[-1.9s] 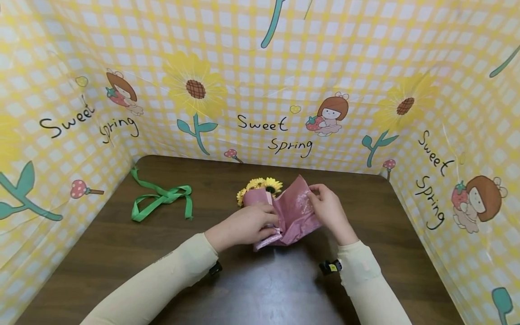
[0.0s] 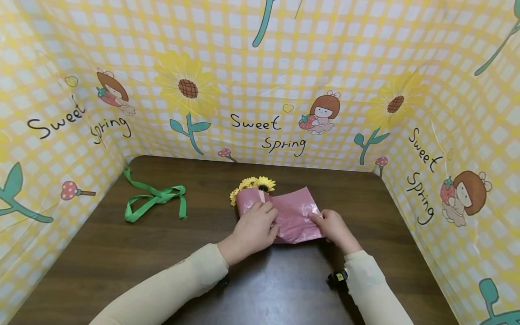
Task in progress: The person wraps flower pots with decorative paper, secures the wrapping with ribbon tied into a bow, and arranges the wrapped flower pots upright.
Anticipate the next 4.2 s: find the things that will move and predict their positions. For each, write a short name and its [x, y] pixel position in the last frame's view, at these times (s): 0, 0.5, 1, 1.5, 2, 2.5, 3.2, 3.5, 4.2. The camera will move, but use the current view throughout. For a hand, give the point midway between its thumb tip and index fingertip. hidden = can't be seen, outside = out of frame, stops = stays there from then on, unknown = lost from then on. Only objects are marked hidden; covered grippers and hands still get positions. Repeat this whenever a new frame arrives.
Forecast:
right hand: [304, 218] [307, 222] [308, 221] [315, 231] [312, 220] [305, 221] [305, 215] [304, 219] [303, 208]

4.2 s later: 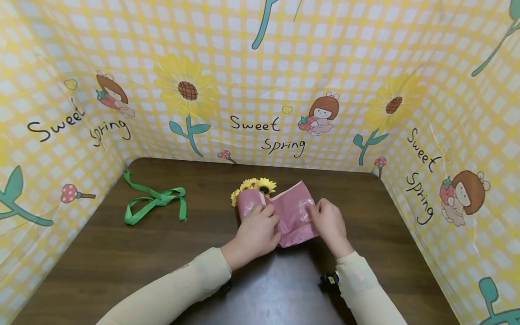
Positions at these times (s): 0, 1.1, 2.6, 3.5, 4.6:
pot of yellow sunflowers: [253, 192] [253, 192] [254, 191] [267, 190] [270, 192]
pink wrapping paper: [287, 216] [280, 213] [264, 228] [260, 227] [258, 221]
left hand: [269, 228] [264, 219] [257, 223] [250, 224] [242, 212]
right hand: [303, 209] [283, 200] [257, 203] [250, 206] [256, 200]

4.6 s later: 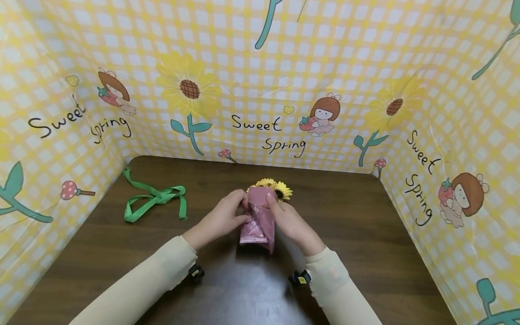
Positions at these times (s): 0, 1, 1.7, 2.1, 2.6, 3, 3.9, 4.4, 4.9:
pot of yellow sunflowers: [271, 191] [252, 189] [254, 190] [256, 190] [254, 190] [254, 190] [256, 190] [257, 191] [263, 189]
pink wrapping paper: [258, 220] [260, 221] [263, 221] [264, 221] [266, 221] [266, 221] [267, 221] [264, 222] [271, 219]
left hand: [243, 211] [247, 219] [253, 218] [252, 217] [254, 219] [254, 219] [254, 220] [255, 217] [259, 217]
right hand: [257, 200] [267, 227] [269, 232] [267, 234] [274, 226] [280, 234] [263, 210] [257, 211] [268, 210]

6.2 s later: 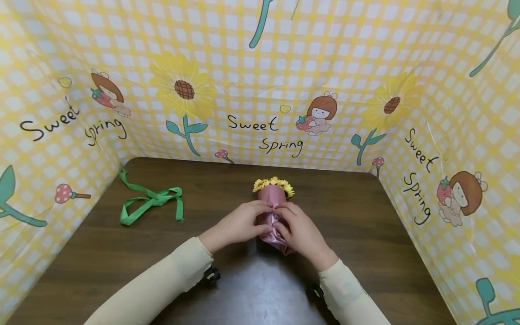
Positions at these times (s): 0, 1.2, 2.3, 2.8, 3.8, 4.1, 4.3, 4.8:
pot of yellow sunflowers: [274, 190] [274, 189] [283, 191] [267, 193] [260, 193] stops
green ribbon: [155, 198] [147, 193] [208, 191] [208, 191] [207, 191] [207, 191] [208, 191] [221, 190]
left hand: [263, 216] [182, 200] [270, 195] [262, 220] [255, 228] stops
right hand: [265, 218] [265, 219] [264, 218] [261, 223] [278, 170] [276, 176] [280, 175] [312, 178]

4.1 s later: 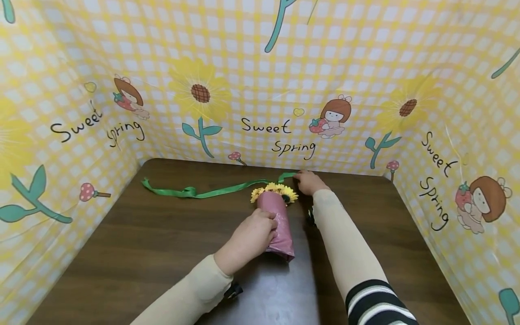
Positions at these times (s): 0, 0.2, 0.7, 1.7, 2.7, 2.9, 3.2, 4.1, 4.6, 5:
pot of yellow sunflowers: [273, 195] [274, 195] [273, 195] [272, 194] [273, 194] [274, 194] [274, 194] [269, 160] [269, 163] [269, 165]
pink wrapping paper: [278, 226] [279, 227] [279, 226] [276, 226] [273, 225] [274, 225] [274, 225] [266, 186] stops
green ribbon: [220, 191] [221, 192] [233, 191] [212, 188] stops
left hand: [267, 230] [267, 230] [268, 229] [265, 225] [255, 221] [255, 226] [256, 226] [250, 187] [252, 189] [252, 191]
right hand: [287, 178] [292, 177] [324, 181] [273, 223] [272, 227] [273, 229] [272, 229] [262, 192] stops

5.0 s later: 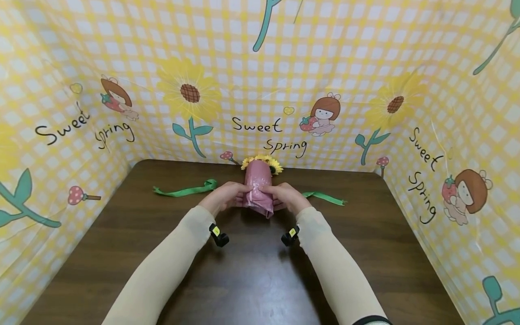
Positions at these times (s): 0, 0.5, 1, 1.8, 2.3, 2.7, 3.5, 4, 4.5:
pot of yellow sunflowers: [261, 164] [261, 165] [258, 165] [263, 177] [265, 188] [260, 188] [263, 188] [263, 190] [270, 191]
pink wrapping paper: [259, 189] [258, 189] [257, 189] [260, 203] [262, 217] [260, 216] [261, 212] [261, 215] [267, 215]
green ribbon: [205, 188] [205, 188] [205, 188] [212, 197] [215, 209] [213, 207] [216, 211] stops
left hand: [244, 190] [241, 186] [240, 186] [242, 202] [244, 216] [242, 216] [246, 203] [248, 207] unknown
right hand: [254, 192] [255, 192] [256, 190] [258, 208] [261, 222] [259, 216] [249, 236] [249, 237] [252, 240]

